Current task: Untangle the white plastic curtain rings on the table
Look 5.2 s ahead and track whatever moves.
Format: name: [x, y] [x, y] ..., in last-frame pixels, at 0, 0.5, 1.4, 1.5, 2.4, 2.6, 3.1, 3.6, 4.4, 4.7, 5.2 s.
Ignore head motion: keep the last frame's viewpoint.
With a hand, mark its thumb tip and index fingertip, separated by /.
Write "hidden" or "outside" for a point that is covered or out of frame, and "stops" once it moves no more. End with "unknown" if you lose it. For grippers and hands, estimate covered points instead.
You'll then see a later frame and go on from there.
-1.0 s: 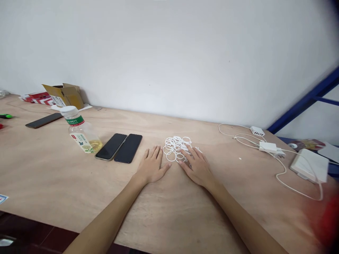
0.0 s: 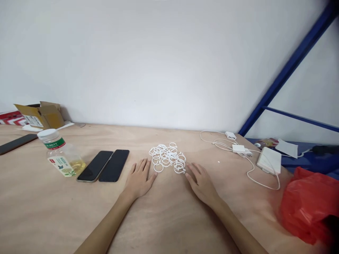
white plastic curtain ring: hidden [181, 169] [190, 167] [190, 169] [175, 172] [176, 172] [180, 171] stops
left hand: [156, 173]/[151, 160] [154, 171]/[156, 164] [181, 161]/[181, 163] [181, 159]/[180, 162] [126, 163]/[121, 159] [128, 162]/[124, 161] [128, 161]/[125, 159] [122, 172]/[118, 165] [115, 167]/[119, 159] [108, 169]/[112, 165] [107, 180]/[112, 173]
right hand: [188, 172]/[186, 165] [186, 161]/[182, 161] [191, 161]/[191, 166] [191, 162]/[193, 167] [178, 166]/[177, 164] [179, 166]/[178, 165] [183, 164]/[181, 163] stops

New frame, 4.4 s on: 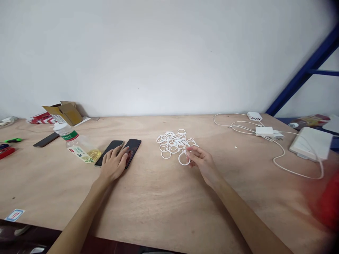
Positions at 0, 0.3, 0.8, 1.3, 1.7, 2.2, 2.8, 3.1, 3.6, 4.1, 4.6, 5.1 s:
white plastic curtain ring: [184, 158] [185, 157] [186, 158] [186, 157] [186, 157] [186, 157] [187, 157] [187, 156] [188, 157] [190, 154] [181, 163] [179, 166]
left hand: [124, 155]/[127, 148] [118, 157]/[122, 154] [118, 166]/[122, 160] [117, 165]/[121, 158] [123, 161]/[124, 154] [122, 162]/[124, 156] [121, 162]/[123, 155] [121, 161]/[122, 155] [131, 154]/[126, 146] [175, 161]/[170, 144] [186, 170]/[186, 161] [185, 167]/[187, 164]
right hand: [186, 152]/[187, 150] [188, 152]/[188, 150] [188, 151]/[188, 149] [188, 151]/[189, 149] [188, 151]/[189, 149] [189, 151]/[189, 149] [189, 151]/[189, 148] [189, 151]/[189, 148] [190, 150]/[190, 148] [191, 151]/[191, 146] [182, 156]/[179, 157] [182, 156]/[182, 163]

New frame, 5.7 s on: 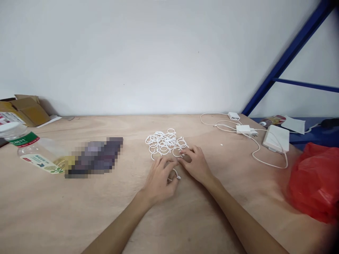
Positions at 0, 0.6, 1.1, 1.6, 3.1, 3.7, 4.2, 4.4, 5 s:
white plastic curtain ring: [173, 175] [177, 186] stops
white plastic curtain ring: [177, 152] [168, 163] [172, 162] [170, 171] [170, 190] stops
white plastic curtain ring: hidden [182, 151] [182, 151] [182, 151] [176, 170] [171, 168] [175, 172] stops
white plastic curtain ring: hidden hidden hidden hidden hidden hidden [165, 150] [166, 151] [173, 152]
left hand: [173, 177]/[181, 165] [175, 166]/[176, 155] [179, 165]/[178, 154] [177, 174]/[180, 169] [181, 172]/[178, 166] [175, 171]/[170, 164] [167, 164]/[168, 162] [166, 164]/[167, 161] [170, 163]/[169, 148]
right hand: [180, 157]/[179, 153] [175, 165]/[172, 170] [177, 159]/[174, 159] [181, 155]/[179, 160] [177, 157]/[174, 163] [175, 153]/[173, 153] [173, 152]/[169, 151] [175, 152]/[172, 153] [178, 146]/[175, 144]

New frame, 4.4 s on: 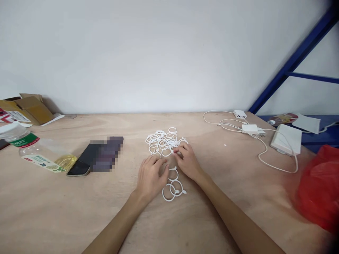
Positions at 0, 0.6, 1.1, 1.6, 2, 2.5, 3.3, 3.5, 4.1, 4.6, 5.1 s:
white plastic curtain ring: [166, 152] [174, 153] [174, 167] [168, 162] [172, 168] [172, 168] [177, 168] stops
white plastic curtain ring: hidden hidden hidden hidden [172, 153] [172, 153] [170, 152] [170, 152] [166, 160] [164, 161] [172, 174]
left hand: [166, 166]/[167, 162] [170, 165]/[169, 150] [176, 173]/[174, 158] [171, 166]/[165, 159] [176, 170]/[164, 174] [172, 171]/[168, 167] [173, 167]/[174, 169] [171, 166]/[172, 166] [171, 164]/[170, 155] [168, 161]/[170, 162] [172, 180]/[177, 164]
right hand: [175, 153]/[173, 154] [178, 148]/[175, 145] [172, 156]/[173, 155] [174, 152]/[170, 153] [169, 157]/[169, 161] [178, 147]/[176, 150] [179, 152]/[177, 149] [177, 152]/[174, 153] [173, 154]/[169, 153] [170, 152]/[168, 157] [182, 149]/[181, 146]

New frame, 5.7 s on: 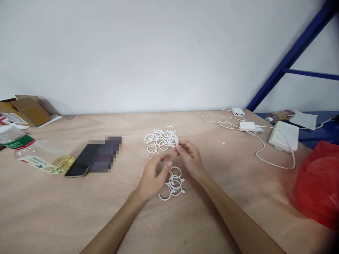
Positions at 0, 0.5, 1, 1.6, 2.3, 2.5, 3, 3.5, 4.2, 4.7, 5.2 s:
white plastic curtain ring: [174, 142] [161, 155] [167, 166] [167, 175] [167, 177] [167, 177] [167, 177] [167, 177] [167, 177] [167, 177] hidden
white plastic curtain ring: hidden [182, 147] [182, 147] [183, 147] [180, 147] [165, 152] [166, 161] [166, 164] [159, 171] hidden hidden
white plastic curtain ring: hidden hidden hidden hidden hidden hidden hidden [152, 149] [151, 150] [163, 154] [168, 168]
left hand: [170, 162]/[170, 156] [167, 159]/[166, 157] [172, 167]/[169, 168] [166, 177]/[175, 163] [167, 161]/[167, 155] [168, 160]/[163, 150] [170, 164]/[167, 153] [168, 164]/[170, 156] [150, 158]/[153, 147] [162, 155]/[168, 158] [175, 169]/[169, 171]
right hand: [176, 145]/[175, 146] [169, 154]/[167, 151] [167, 155]/[167, 160] [183, 151]/[181, 151] [184, 145]/[184, 147] [170, 159]/[170, 160] [169, 152]/[165, 151] [170, 151]/[169, 157] [192, 142]/[191, 148] [170, 155]/[169, 157] [166, 156]/[165, 162]

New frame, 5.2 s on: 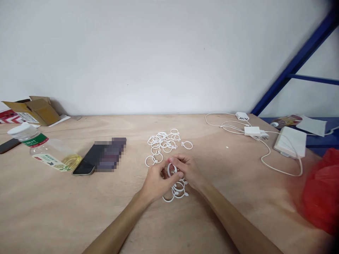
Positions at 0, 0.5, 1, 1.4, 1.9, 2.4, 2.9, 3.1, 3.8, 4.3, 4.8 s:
white plastic curtain ring: [188, 145] [188, 145] [187, 145] [168, 153] [170, 160] [174, 166] [171, 162] [170, 162] [171, 166] [168, 173] [164, 173]
left hand: [178, 171]/[172, 173] [175, 168]/[171, 172] [175, 176]/[174, 160] [170, 161]/[165, 149] [175, 167]/[174, 155] [177, 170]/[180, 158] [174, 167]/[176, 154] [174, 166]/[175, 154] [175, 167]/[178, 164] [173, 173]/[177, 162] [149, 153]/[154, 151]
right hand: [170, 157]/[168, 164] [169, 157]/[170, 164] [187, 151]/[187, 147] [173, 154]/[173, 157] [174, 153]/[171, 150] [174, 155]/[174, 161] [173, 156]/[169, 156] [173, 157]/[169, 155] [172, 156]/[172, 163] [179, 151]/[177, 147] [169, 149]/[167, 151]

